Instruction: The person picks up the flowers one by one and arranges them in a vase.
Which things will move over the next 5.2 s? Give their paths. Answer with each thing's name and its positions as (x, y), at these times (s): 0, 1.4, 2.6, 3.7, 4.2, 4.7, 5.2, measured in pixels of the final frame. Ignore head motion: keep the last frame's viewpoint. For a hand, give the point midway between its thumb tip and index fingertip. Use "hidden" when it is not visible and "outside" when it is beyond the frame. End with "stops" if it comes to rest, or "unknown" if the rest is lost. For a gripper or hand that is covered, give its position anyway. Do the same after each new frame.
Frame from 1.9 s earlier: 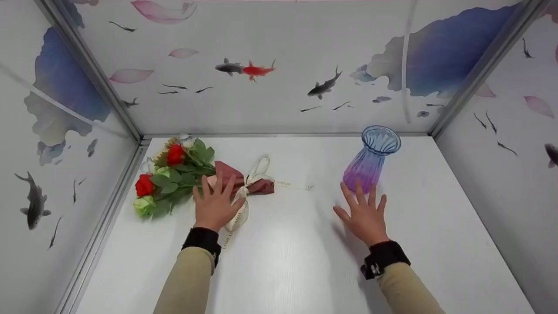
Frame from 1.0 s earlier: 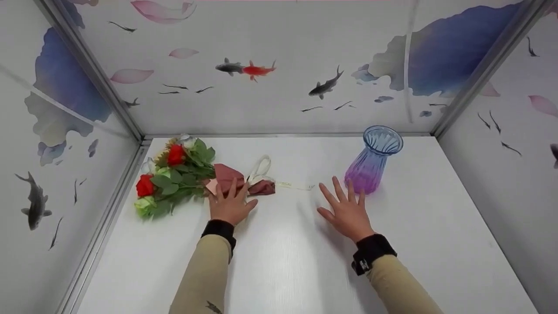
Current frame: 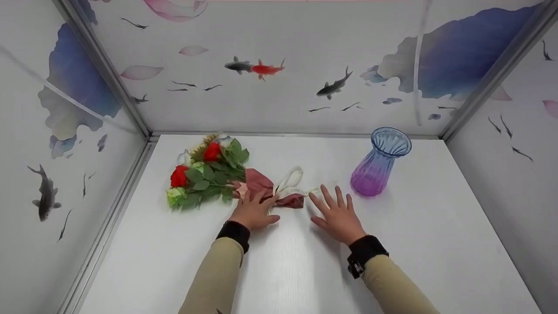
flower bouquet in dark pink wrapping: (225, 180) (251, 176) (261, 176) stops
cream printed ribbon: (278, 194) (287, 216) (274, 220) (260, 220) stops
left hand: (283, 206) (282, 224) (270, 219) (236, 213) (226, 216) (227, 240) (218, 234)

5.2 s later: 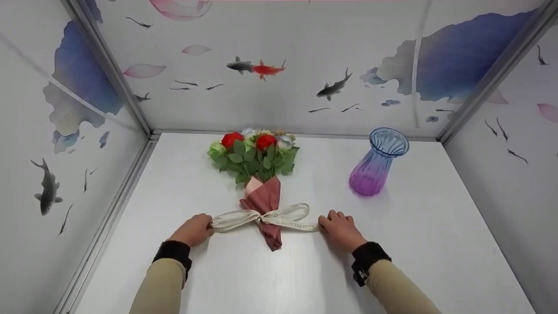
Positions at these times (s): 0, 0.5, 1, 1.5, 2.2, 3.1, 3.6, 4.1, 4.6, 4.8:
cream printed ribbon: (260, 217) (260, 218) (252, 221) stops
left hand: (218, 231) (213, 229) (201, 234) (199, 235) (199, 234) (227, 228) (238, 229) (248, 225) (247, 223) (244, 223)
right hand: (327, 227) (329, 228) (332, 226) (343, 224) (360, 226) (319, 219) (304, 228) (303, 230) (309, 227) (312, 227)

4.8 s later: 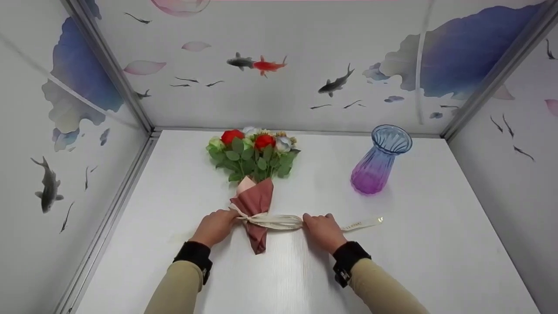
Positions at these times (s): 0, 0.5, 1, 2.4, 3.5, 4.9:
left hand: (245, 220) (240, 221) (240, 221) (223, 222) (204, 226) (193, 227)
right hand: (313, 225) (322, 224) (329, 224) (345, 223) stops

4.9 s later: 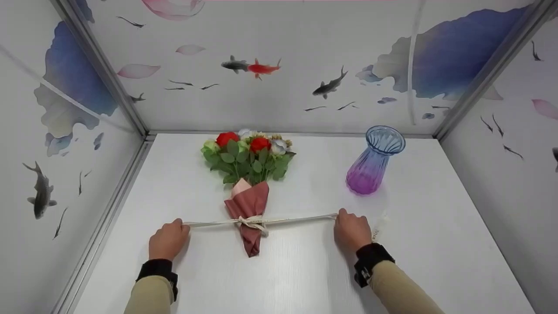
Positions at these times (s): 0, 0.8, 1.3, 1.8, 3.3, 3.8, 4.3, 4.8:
left hand: (189, 231) (179, 233) (196, 216) (226, 216) (237, 224) (227, 227) (221, 227) (213, 231)
right hand: (344, 220) (344, 221) (341, 219) (314, 213) (313, 226) (318, 224) stops

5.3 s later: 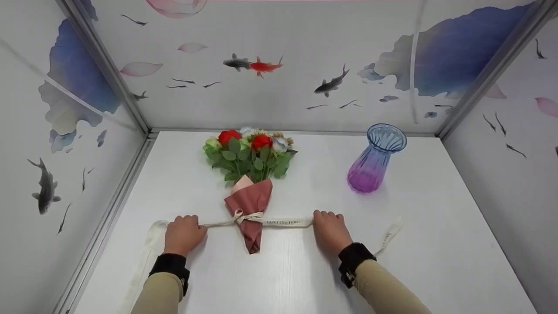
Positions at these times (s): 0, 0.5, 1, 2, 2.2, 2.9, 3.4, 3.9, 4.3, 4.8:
cream printed ribbon: (247, 217) (248, 217) (249, 217) (259, 217) (259, 216) (257, 217) (257, 219) stops
left hand: (204, 229) (198, 212) (242, 207) (260, 217) stops
right hand: (324, 222) (324, 221) (323, 222) (313, 215) (301, 215) (272, 220) stops

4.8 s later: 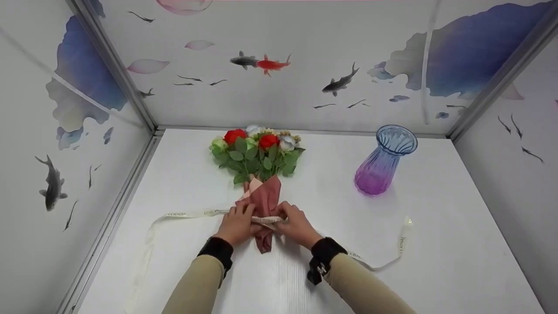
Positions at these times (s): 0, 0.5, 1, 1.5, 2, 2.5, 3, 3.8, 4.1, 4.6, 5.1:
right hand: (280, 220) (294, 215) (312, 211) (325, 208) (336, 202) (350, 200) (366, 199) (390, 196) (403, 194) (412, 189) (404, 191)

